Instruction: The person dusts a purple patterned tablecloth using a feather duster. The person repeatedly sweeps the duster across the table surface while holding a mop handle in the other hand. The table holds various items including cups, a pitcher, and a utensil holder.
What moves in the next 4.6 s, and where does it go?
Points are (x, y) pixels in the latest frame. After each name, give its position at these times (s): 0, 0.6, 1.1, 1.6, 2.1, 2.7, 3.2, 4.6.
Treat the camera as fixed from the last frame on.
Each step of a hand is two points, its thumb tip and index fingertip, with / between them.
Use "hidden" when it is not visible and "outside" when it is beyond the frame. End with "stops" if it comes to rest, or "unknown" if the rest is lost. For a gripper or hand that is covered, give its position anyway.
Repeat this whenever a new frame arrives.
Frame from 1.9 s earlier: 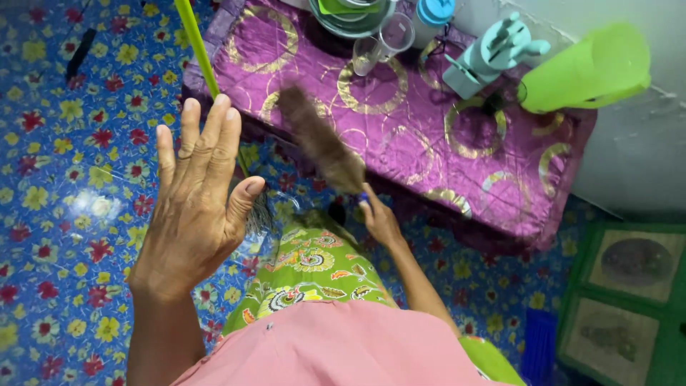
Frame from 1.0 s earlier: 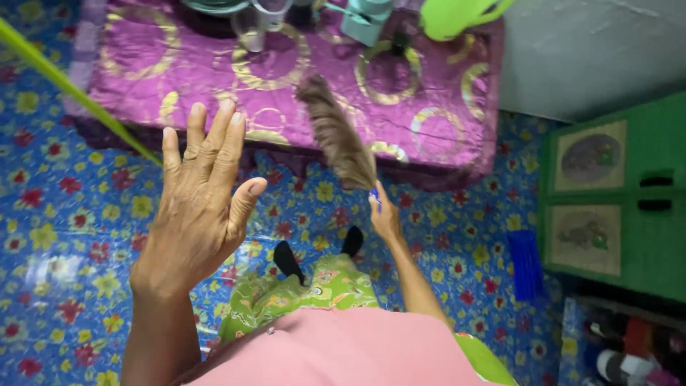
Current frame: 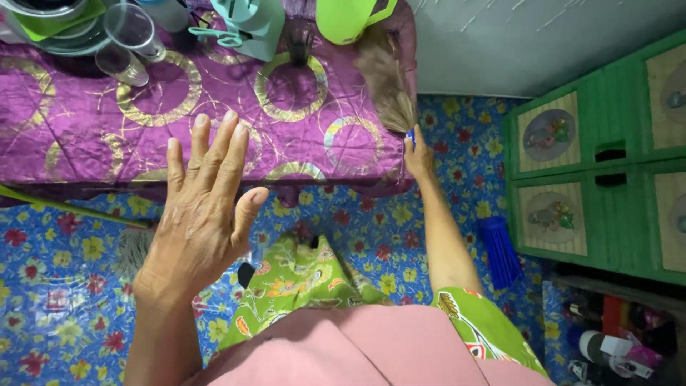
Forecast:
brown feather duster with blue handle: (387, 86) (400, 161) (269, 201) (213, 177) (193, 150) (179, 131) (83, 123) (102, 208)
left hand: (263, 193)/(244, 130) (247, 208)/(229, 144) (134, 259)/(110, 186) outside outside outside outside outside
right hand: (407, 137)/(416, 123) (400, 221)/(410, 209) (317, 252)/(318, 230) (271, 220)/(269, 198) (246, 200)/(247, 178) (230, 195)/(234, 174) (146, 179)/(140, 155) (182, 220)/(166, 202)

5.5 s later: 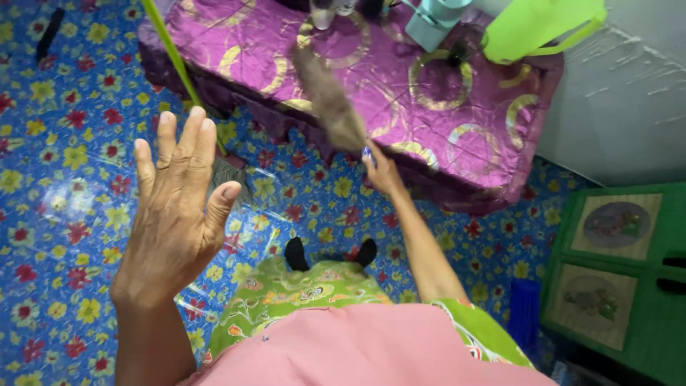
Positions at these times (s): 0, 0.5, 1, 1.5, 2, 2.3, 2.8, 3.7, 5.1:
brown feather duster with blue handle: (332, 104) (472, 133) (505, 123) (434, 164) (490, 183) (371, 180) (364, 133) (305, 100) (256, 52)
left hand: (235, 190)/(209, 123) (401, 211)/(396, 147) (491, 223)/(497, 169) (498, 216)/(501, 164) (481, 217)/(484, 162) (430, 212)/(430, 151) (294, 199)/(280, 133) (170, 191)/(135, 119) (104, 51)/outside
right hand: (365, 159)/(366, 139) (449, 192)/(459, 183) (493, 176)/(501, 167) (452, 232)/(457, 216) (462, 246)/(473, 236) (404, 242)/(408, 223) (394, 197)/(400, 177) (336, 168)/(340, 147) (289, 125)/(291, 102)

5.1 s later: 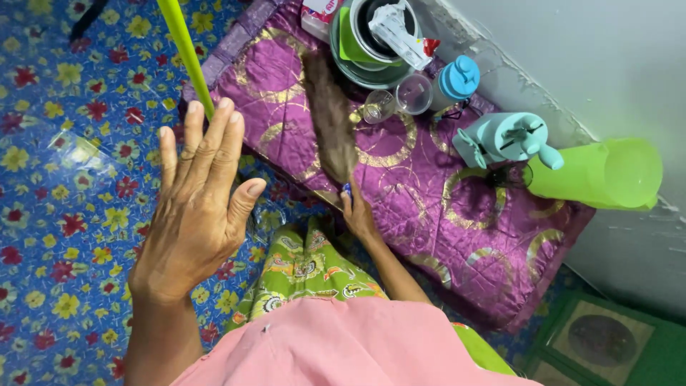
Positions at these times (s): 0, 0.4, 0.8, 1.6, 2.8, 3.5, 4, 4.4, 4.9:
brown feather duster with blue handle: (332, 123) (307, 150) (368, 172) (400, 186) (519, 236) (538, 335) (412, 248) (383, 227) (388, 185)
left hand: (259, 183)/(239, 118) (262, 205)/(244, 140) (260, 242)/(244, 175) (308, 310)/(301, 239) (527, 364)/(540, 314) (543, 382)/(553, 326) (470, 358)/(484, 300) (385, 325)/(395, 264) (336, 302)/(339, 243)
right hand: (343, 195)/(351, 173) (340, 214)/(341, 192) (370, 239)/(378, 222) (402, 250)/(411, 233) (514, 290)/(525, 280) (486, 359)/(496, 356) (416, 321)/(426, 305) (402, 292)/(409, 273) (395, 252)/(406, 234)

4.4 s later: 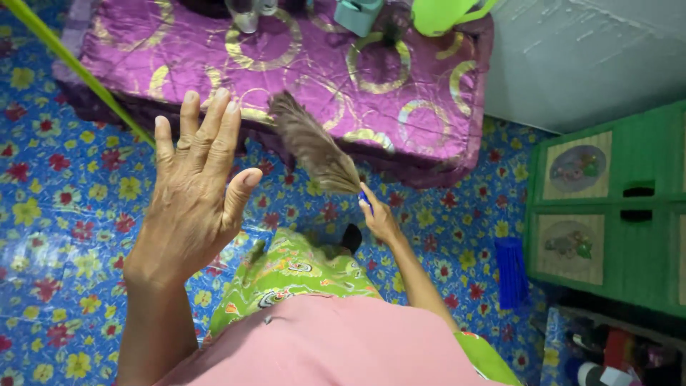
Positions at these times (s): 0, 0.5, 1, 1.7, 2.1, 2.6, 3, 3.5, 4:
brown feather duster with blue handle: (317, 150) (301, 107) (256, 111) (155, 69) (152, 103) (221, 97) (264, 115) (356, 87) (466, 143)
left hand: (257, 175)/(236, 108) (210, 181)/(178, 118) (148, 135)/(102, 72) (92, 113)/(23, 53) (81, 111)/(13, 54) (107, 103)/(51, 45) (129, 125)/(83, 66) (202, 175)/(169, 117) (317, 166)/(306, 109)
right hand: (362, 203)/(361, 183) (337, 168)/(341, 147) (310, 162)/(307, 142) (233, 112)/(222, 91) (230, 124)/(216, 107) (282, 144)/(276, 123) (319, 163)/(314, 144) (366, 142)/(372, 129) (442, 187)/(449, 180)

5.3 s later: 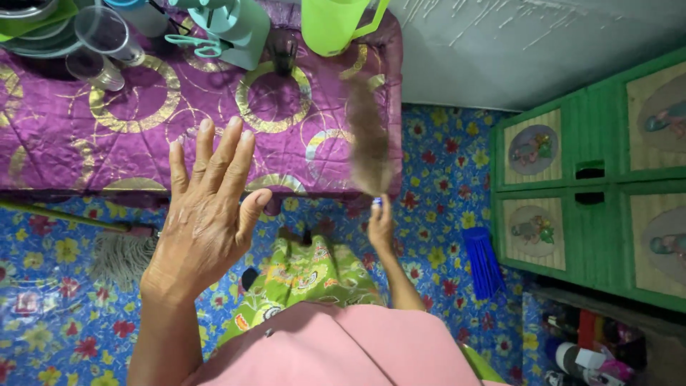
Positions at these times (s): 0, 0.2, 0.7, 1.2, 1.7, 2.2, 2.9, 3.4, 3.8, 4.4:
brown feather duster with blue handle: (369, 142) (424, 138) (425, 179) (229, 170) (213, 117) (257, 145) (396, 105) (230, 128) (116, 156) (27, 152)
left hand: (267, 194)/(251, 137) (269, 201)/(256, 143) (185, 225)/(168, 166) (45, 260)/(12, 193) outside (16, 254)/outside (158, 204)/(124, 147) outside outside outside
right hand: (376, 204)/(384, 193) (397, 199)/(407, 190) (389, 227)/(401, 219) (275, 230)/(274, 211) (249, 185)/(254, 166) (299, 208)/(299, 189) (383, 174)/(393, 160) (273, 196)/(273, 174) (190, 210)/(181, 187) (112, 173)/(102, 158)

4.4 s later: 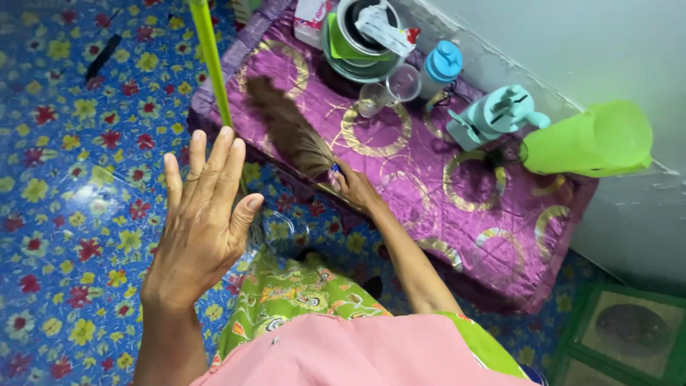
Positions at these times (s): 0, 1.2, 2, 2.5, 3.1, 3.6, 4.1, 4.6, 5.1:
brown feather duster with blue handle: (293, 131) (362, 192) (542, 246) (586, 245) (533, 231) (538, 256) (508, 227) (432, 173) (365, 175)
left hand: (259, 201)/(241, 143) (381, 240)/(379, 184) (522, 294)/(531, 245) (583, 273)/(598, 228) (604, 257)/(626, 216) (587, 277)/(603, 236) (505, 272)/(504, 218) (407, 246)/(405, 193) (348, 212)/(343, 159)
right hand: (336, 175)/(333, 159) (400, 248)/(399, 228) (512, 291)/(520, 285) (551, 284)/(562, 278) (509, 293)/(517, 282) (501, 308)/(511, 301) (479, 280)/(490, 270) (425, 233)/(434, 215) (394, 236)/(395, 215)

